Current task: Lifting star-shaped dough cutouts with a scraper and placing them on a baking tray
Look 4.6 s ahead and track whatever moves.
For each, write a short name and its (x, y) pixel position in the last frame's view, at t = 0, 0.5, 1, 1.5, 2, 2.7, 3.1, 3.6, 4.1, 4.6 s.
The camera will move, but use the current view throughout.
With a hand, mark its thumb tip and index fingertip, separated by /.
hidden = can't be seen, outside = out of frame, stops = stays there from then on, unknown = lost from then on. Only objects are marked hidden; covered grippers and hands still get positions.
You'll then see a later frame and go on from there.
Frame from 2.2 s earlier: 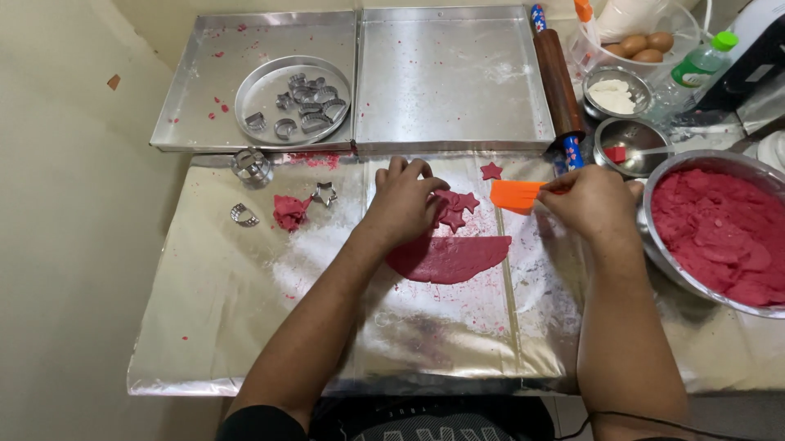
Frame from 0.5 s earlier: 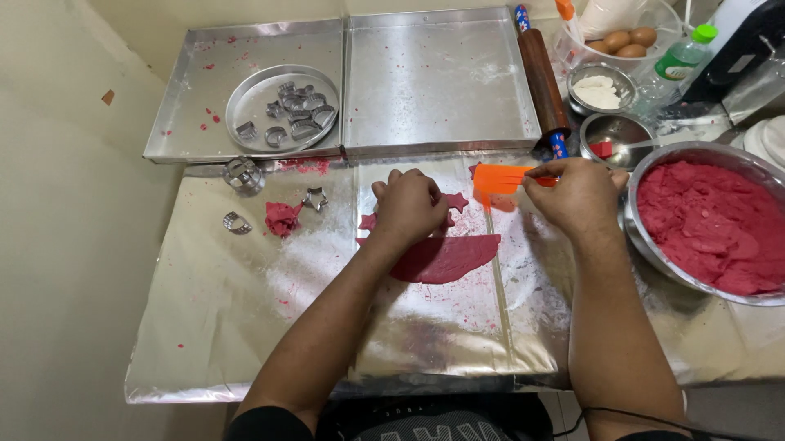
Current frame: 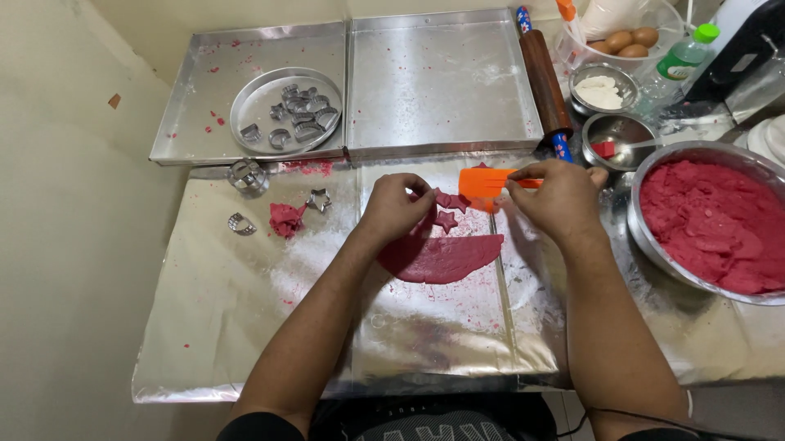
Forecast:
orange silicone spatula: (488, 183) (461, 198) (458, 197) (470, 189) (468, 191) (483, 170) (491, 169) (498, 188) (516, 193) (499, 204)
small red dough scrap: hidden hidden hidden hidden hidden (287, 184) (299, 215) hidden hidden hidden
left hand: (434, 195)/(431, 195) (436, 198)/(433, 198) (436, 217)/(431, 199) (434, 213)/(427, 208) (419, 206)/(421, 197) (282, 200)/(285, 187) (296, 228)/(299, 221) (318, 212)/(321, 198) (443, 250)/(445, 240) (392, 190)/(396, 178)
right hand: (510, 188)/(508, 179) (483, 199)/(481, 192) (478, 198)/(478, 190) (494, 191)/(493, 185) (491, 193)/(491, 186) (505, 178)/(506, 171) (512, 177)/(514, 169) (520, 188)/(524, 183) (541, 194)/(543, 188) (524, 202)/(526, 203)

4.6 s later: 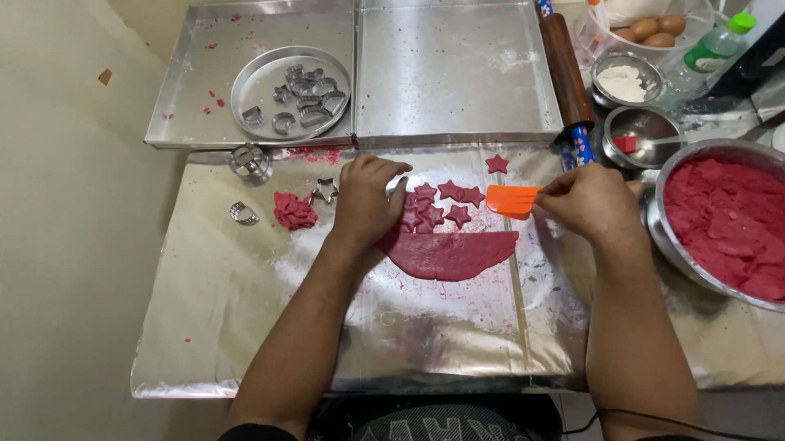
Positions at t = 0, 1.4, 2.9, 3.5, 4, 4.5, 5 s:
orange silicone spatula: (515, 200) (512, 172) (514, 158) (514, 161) (558, 180) (523, 172) (507, 166)
red dough star: (472, 196) (483, 179) (376, 121) stops
red dough star: (497, 164) (497, 164) (497, 164) (497, 164) (497, 164) (499, 162) (482, 156)
left hand: (404, 182)/(409, 169) (485, 171)/(474, 160) (377, 117)/(380, 108) (371, 110)/(376, 103) (436, 131)/(439, 122) (489, 170)/(491, 164) (491, 163)/(479, 158)
right hand: (542, 198)/(543, 200) (532, 176)/(535, 163) (533, 164)/(542, 151) (532, 168)/(542, 156) (583, 184)/(588, 181) (542, 175)/(547, 170) (525, 171)/(530, 164)

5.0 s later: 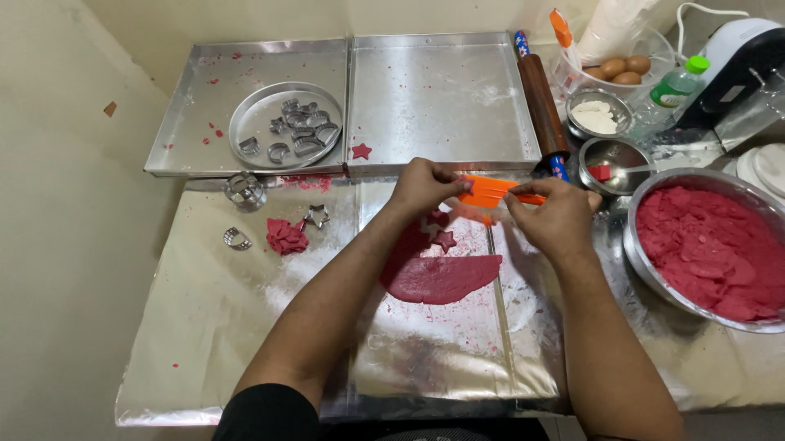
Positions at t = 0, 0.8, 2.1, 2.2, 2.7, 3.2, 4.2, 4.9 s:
orange silicone spatula: (489, 192) (478, 188) (474, 200) (475, 200) (481, 198) (489, 215) (482, 219) (477, 220)
red dough star: (465, 184) (388, 138) (384, 148) stops
left hand: (474, 190)/(463, 186) (386, 138)/(390, 132) (380, 144)/(383, 141) (380, 143)/(384, 140) (379, 151)/(380, 146) (407, 186)/(413, 179) (455, 242)/(444, 221) (454, 244)/(445, 221)
right hand: (505, 198)/(510, 191) (494, 194)/(502, 190) (491, 202)/(495, 198) (492, 201)/(496, 197) (497, 200)/(503, 197) (510, 215)/(515, 208) (503, 220)/(506, 215) (498, 221)/(500, 216)

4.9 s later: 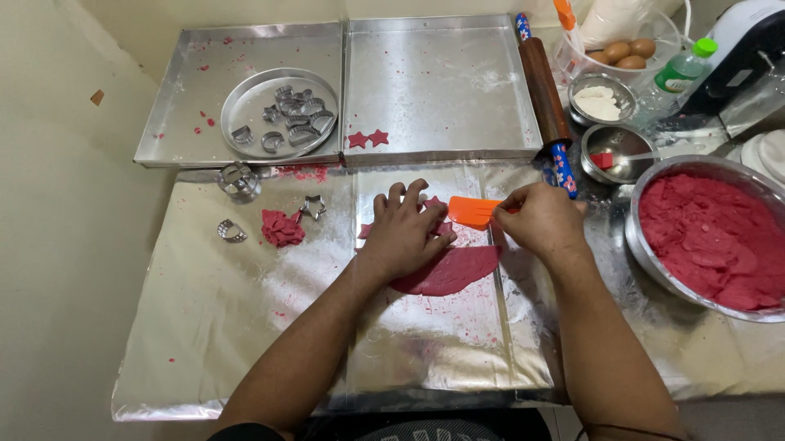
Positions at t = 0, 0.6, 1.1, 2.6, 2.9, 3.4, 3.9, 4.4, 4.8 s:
orange silicone spatula: (476, 212) (477, 212) (494, 211) (491, 203) (476, 206) (460, 206) (454, 194) (467, 186) (467, 186)
red dough star: (435, 205) (435, 205) (435, 205) (435, 205) (435, 205) (436, 206) (425, 195) (404, 132) (401, 136)
left hand: (452, 237)/(444, 214) (457, 240)/(445, 215) (457, 236)/(448, 202) (277, 214)/(271, 213) (369, 212)/(372, 197) (430, 217)/(428, 208) (430, 203)/(424, 189) (403, 131)/(406, 129) (401, 134)/(404, 135)
right hand: (497, 213)/(499, 208) (499, 213)/(500, 206) (519, 211)/(520, 204) (512, 203)/(516, 195) (495, 207)/(499, 199) (474, 207)/(480, 201) (473, 197)/(478, 196) (486, 189)/(491, 189) (486, 190)/(491, 188)

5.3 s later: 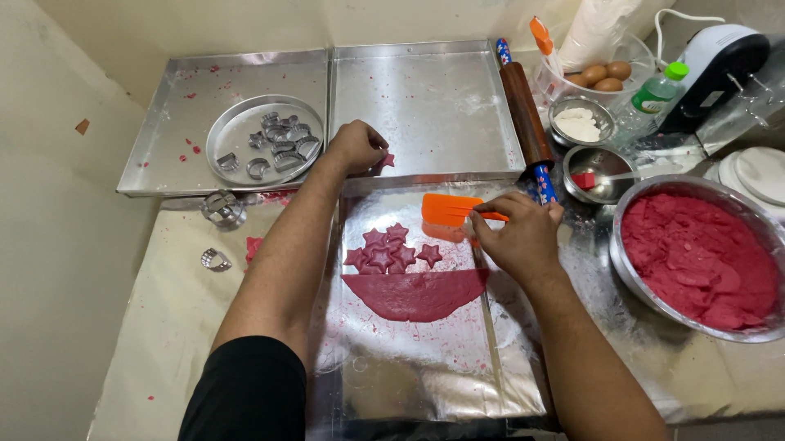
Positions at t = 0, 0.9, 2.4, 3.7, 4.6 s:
orange silicone spatula: (453, 209) (469, 210) (441, 228) (433, 230) (423, 216)
left hand: (384, 153)/(387, 148) (388, 156)/(393, 148) (389, 232)/(393, 228) (384, 237)/(392, 232) (399, 224)/(394, 216)
right hand: (472, 214)/(476, 211) (489, 214)/(491, 211) (461, 230)/(464, 226) (455, 233)/(455, 227) (441, 221)/(445, 217)

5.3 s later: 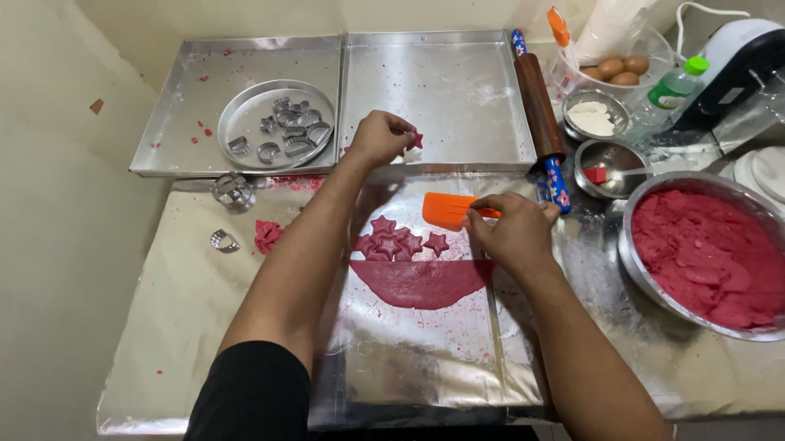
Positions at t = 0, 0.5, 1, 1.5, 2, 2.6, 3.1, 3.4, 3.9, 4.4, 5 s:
orange silicone spatula: (453, 209) (453, 212) (455, 213) (455, 213) (455, 213) (459, 212) (460, 212) (459, 212) (461, 212) (460, 212) (473, 246)
left hand: (411, 139)/(415, 134) (418, 140)/(422, 143) (419, 147)/(418, 149) (421, 149)/(419, 149) (417, 149)/(418, 144) (415, 141)/(419, 136) (412, 134)/(419, 133) (411, 140)/(420, 135) (413, 143)/(420, 133) (419, 153)/(419, 146) (425, 246)/(425, 237)
right hand: (469, 212)/(474, 209) (471, 216)/(472, 212) (473, 219)/(476, 213) (475, 219)/(475, 212) (474, 220)/(476, 212) (477, 219)/(479, 209) (478, 218)/(480, 212) (479, 219)/(479, 211) (480, 217)/(481, 211) (479, 217)/(479, 212) (495, 244)/(497, 241)

